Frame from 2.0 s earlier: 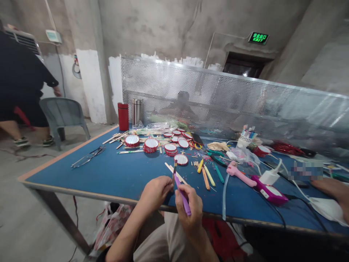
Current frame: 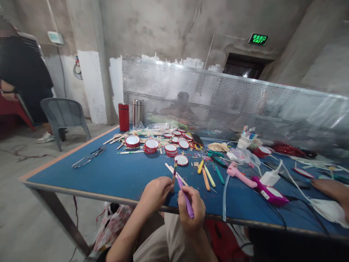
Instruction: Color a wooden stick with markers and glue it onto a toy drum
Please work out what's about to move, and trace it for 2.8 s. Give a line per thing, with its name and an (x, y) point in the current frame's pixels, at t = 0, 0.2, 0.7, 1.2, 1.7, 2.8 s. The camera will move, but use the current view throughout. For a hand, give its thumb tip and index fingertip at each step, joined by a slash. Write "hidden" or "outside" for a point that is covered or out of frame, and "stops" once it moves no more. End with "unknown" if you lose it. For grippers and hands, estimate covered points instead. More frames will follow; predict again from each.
purple marker: (185, 196) (186, 196) (188, 194) (190, 192) (221, 180) (211, 172)
right hand: (182, 193)/(181, 189) (183, 193)/(181, 189) (184, 193)/(182, 188) (185, 192)/(183, 187) (215, 185)/(215, 176) (227, 165)/(222, 167)

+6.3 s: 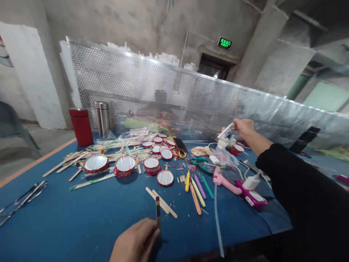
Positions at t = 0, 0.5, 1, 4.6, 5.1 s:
colored wooden stick: (158, 215) (158, 211) (158, 211) hidden (152, 207)
white marker with pink tip: (225, 131) (216, 163) (208, 185) stops
white marker: hidden hidden hidden (223, 125) (210, 157)
right hand: (228, 122)/(231, 122) (211, 152)/(213, 155) (206, 161)/(206, 159) (225, 120)/(227, 118) (209, 143)/(212, 148)

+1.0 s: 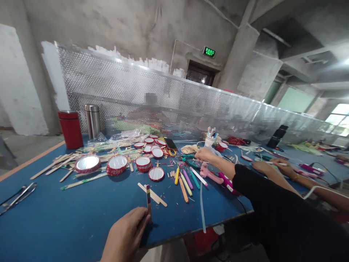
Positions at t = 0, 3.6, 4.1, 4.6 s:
colored wooden stick: (149, 202) hidden (144, 198) (143, 197)
white marker: hidden (209, 125) (196, 152) hidden
right hand: (193, 157)/(194, 155) (210, 120)/(211, 119) (195, 141)/(198, 145) (186, 154)/(186, 150)

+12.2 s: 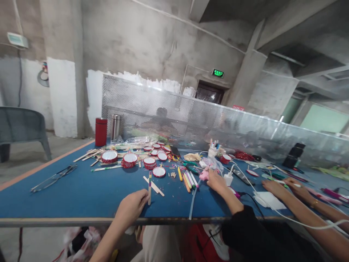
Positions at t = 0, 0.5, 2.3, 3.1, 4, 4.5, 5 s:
pink hot glue gun: (206, 175) (210, 166) (162, 210) (162, 210) (163, 211) (162, 211) (171, 210)
right hand: (211, 181)/(209, 172) (210, 170)/(212, 166) (155, 222)/(153, 216) (154, 222)/(153, 219) (154, 222)/(153, 233) (154, 222)/(155, 237) (162, 221)/(161, 236)

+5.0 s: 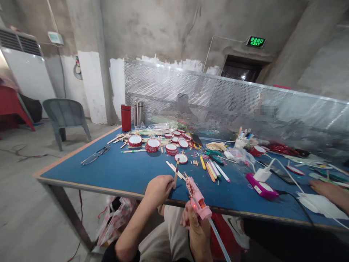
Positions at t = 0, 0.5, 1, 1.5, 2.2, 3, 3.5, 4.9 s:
colored wooden stick: (176, 174) (168, 169) (166, 172) stops
pink hot glue gun: (197, 197) (204, 190) (204, 190) (193, 183) (181, 173) stops
left hand: (173, 182)/(173, 188) (168, 177)/(166, 180) (164, 178)/(164, 180) (172, 203)/(173, 186) stops
right hand: (188, 206)/(186, 219) (196, 197)/(193, 209) (196, 197)/(194, 212) unknown

